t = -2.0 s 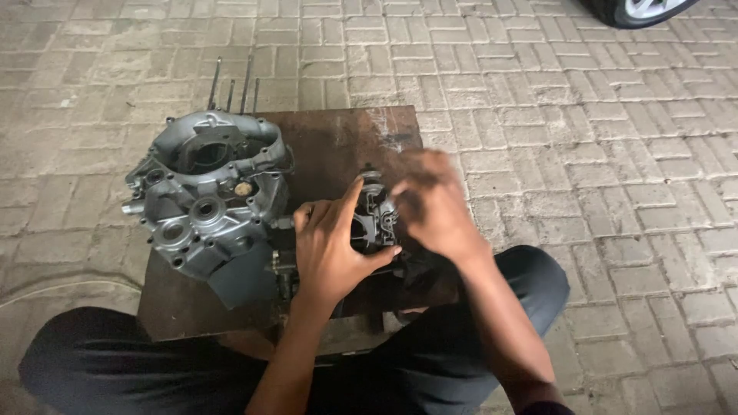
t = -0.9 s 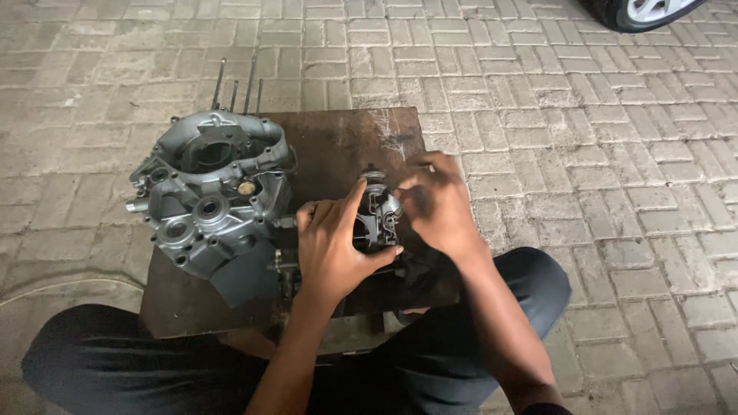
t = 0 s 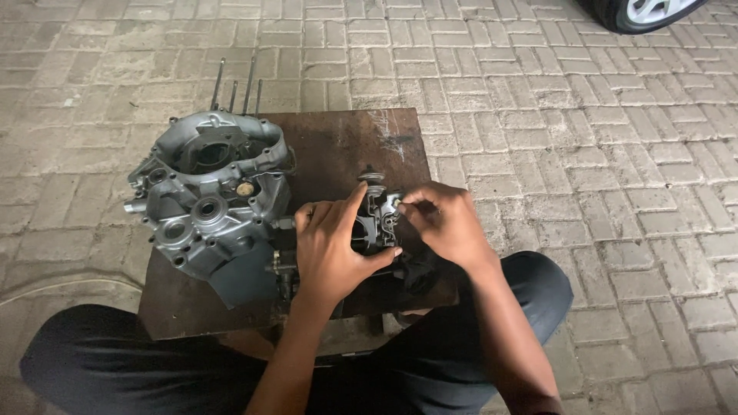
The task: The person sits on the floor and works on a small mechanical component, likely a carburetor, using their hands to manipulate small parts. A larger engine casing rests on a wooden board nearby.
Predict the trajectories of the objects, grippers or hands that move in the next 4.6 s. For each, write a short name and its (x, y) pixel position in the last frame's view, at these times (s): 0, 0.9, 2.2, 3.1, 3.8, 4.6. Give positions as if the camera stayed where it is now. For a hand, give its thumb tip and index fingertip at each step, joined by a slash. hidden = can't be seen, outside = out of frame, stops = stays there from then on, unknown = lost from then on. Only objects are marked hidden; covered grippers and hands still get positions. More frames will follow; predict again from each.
metal carburetor: (370, 227) (372, 209) (372, 210) (371, 222) stops
small gray sandpaper piece: (397, 204) (399, 190) (403, 190) (393, 207) stops
left hand: (392, 250)/(363, 185) (412, 229)/(368, 177) (402, 233)/(367, 178) (392, 244)/(366, 187) (394, 243)/(366, 186) (398, 241)/(367, 182)
right hand: (403, 209)/(401, 204) (401, 193)/(403, 192) (405, 199)/(405, 189) (392, 211)/(393, 207) (394, 212)/(391, 209) (398, 216)/(399, 216)

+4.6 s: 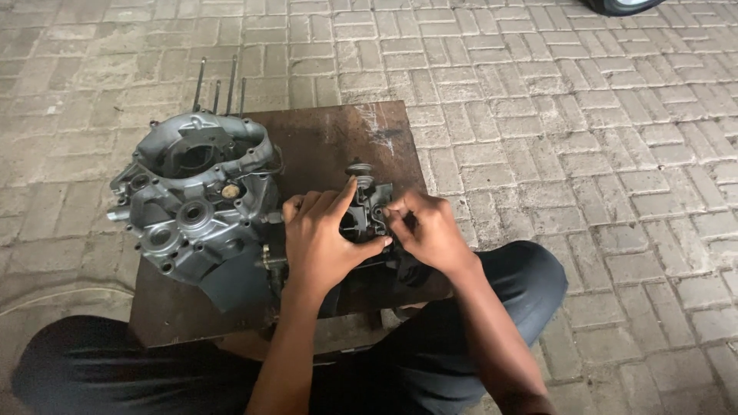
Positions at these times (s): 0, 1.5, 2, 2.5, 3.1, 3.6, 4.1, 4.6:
small gray sandpaper piece: (384, 209) (381, 205) (376, 201) (378, 202) (381, 200) (405, 196) (392, 210) (396, 205)
right hand: (388, 213)/(388, 212) (381, 206)/(387, 202) (375, 204)/(379, 203) (376, 208)/(382, 204) (379, 206)/(385, 201) (405, 198)/(407, 198) (393, 223)/(395, 204) (396, 218)/(395, 199)

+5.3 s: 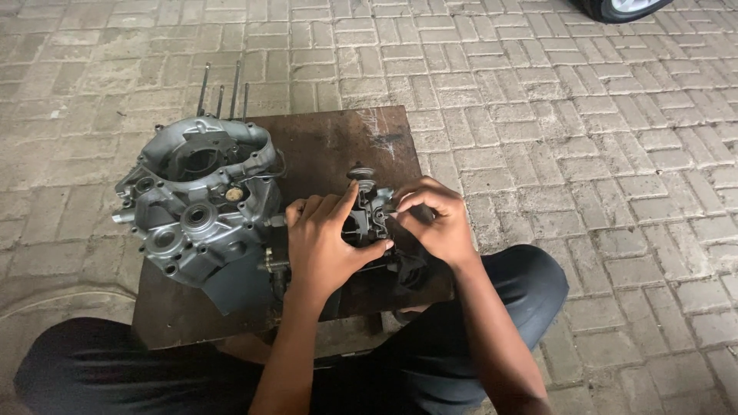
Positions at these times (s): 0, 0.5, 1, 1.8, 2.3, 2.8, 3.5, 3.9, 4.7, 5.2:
small gray sandpaper piece: (390, 209) (390, 212) (390, 208) (389, 204) (391, 203) (391, 204) (388, 209) (390, 209) (408, 210) (402, 209)
right hand: (391, 213)/(397, 213) (393, 209)/(399, 216) (394, 204)/(395, 213) (396, 207)/(397, 200) (391, 209)/(390, 195) (390, 212)/(390, 198) (387, 211)/(385, 208) (390, 215)/(389, 213) (399, 218)/(413, 211) (395, 216)/(402, 212)

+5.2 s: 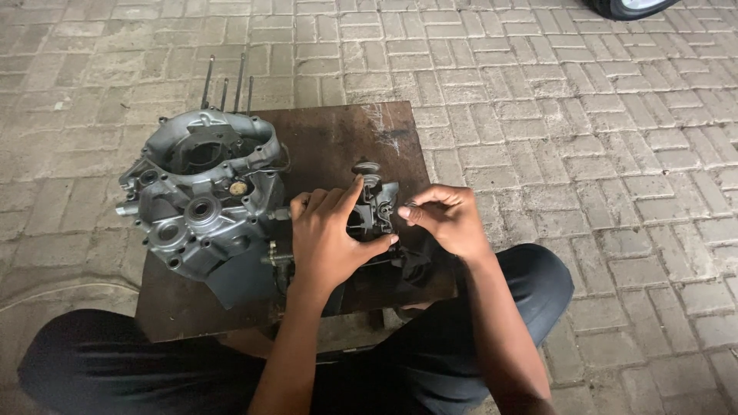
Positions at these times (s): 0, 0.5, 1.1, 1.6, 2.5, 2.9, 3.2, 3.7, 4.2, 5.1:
small gray sandpaper piece: (407, 205) (399, 208) (396, 205) (394, 197) (392, 195) (391, 195) (389, 195) (389, 201) (389, 198) (383, 199)
right hand: (400, 212)/(407, 209) (404, 212)/(396, 208) (399, 208)/(394, 201) (397, 202)/(394, 195) (397, 199)/(392, 192) (397, 200)/(390, 192) (395, 198)/(389, 191) (394, 204)/(389, 195) (394, 200)/(391, 190) (392, 200)/(385, 195)

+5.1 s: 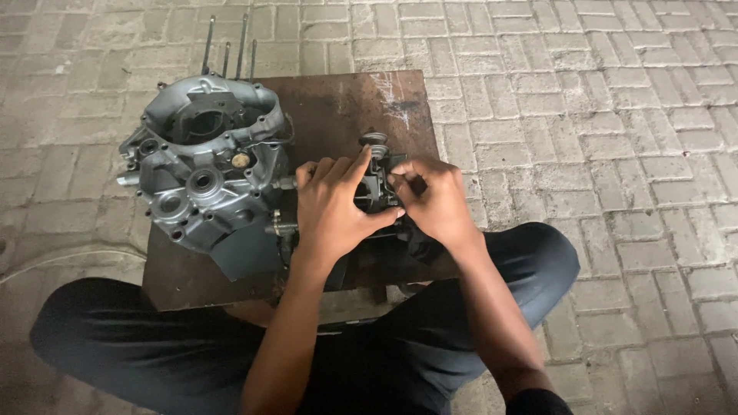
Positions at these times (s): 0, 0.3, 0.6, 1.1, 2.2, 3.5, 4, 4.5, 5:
small gray sandpaper piece: (390, 175) (389, 176) (421, 179) (403, 178) (403, 180) (407, 176) (399, 180) (396, 176) (390, 174)
right hand: (399, 177)/(392, 171) (397, 179)/(391, 169) (423, 185)/(417, 176) (405, 183)/(407, 179) (403, 184)/(404, 183) (409, 182)/(412, 178) (399, 181)/(401, 178) (396, 182)/(400, 177) (392, 177)/(395, 180)

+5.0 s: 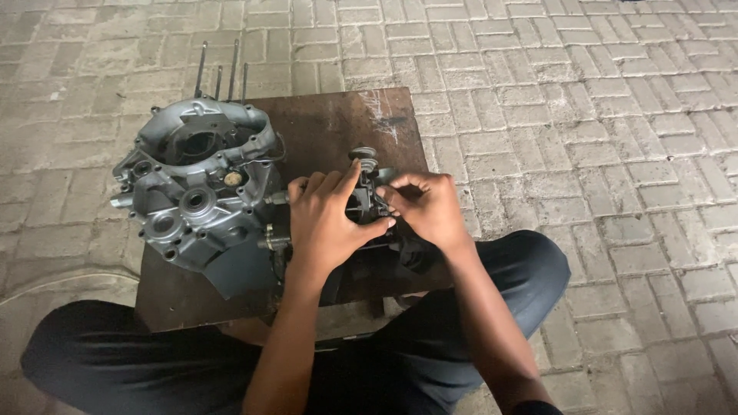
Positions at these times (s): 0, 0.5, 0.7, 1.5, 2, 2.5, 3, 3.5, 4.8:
small gray sandpaper piece: (379, 187) (383, 194) (382, 191) (382, 193) (381, 192) (382, 194) (392, 196) (383, 198) (402, 194)
right hand: (382, 189)/(385, 192) (388, 198)/(388, 190) (382, 193)/(385, 191) (380, 196)/(383, 194) (378, 193)/(384, 193) (389, 202)/(388, 191) (399, 204)/(396, 194) (389, 201)/(383, 195) (404, 194)/(404, 193)

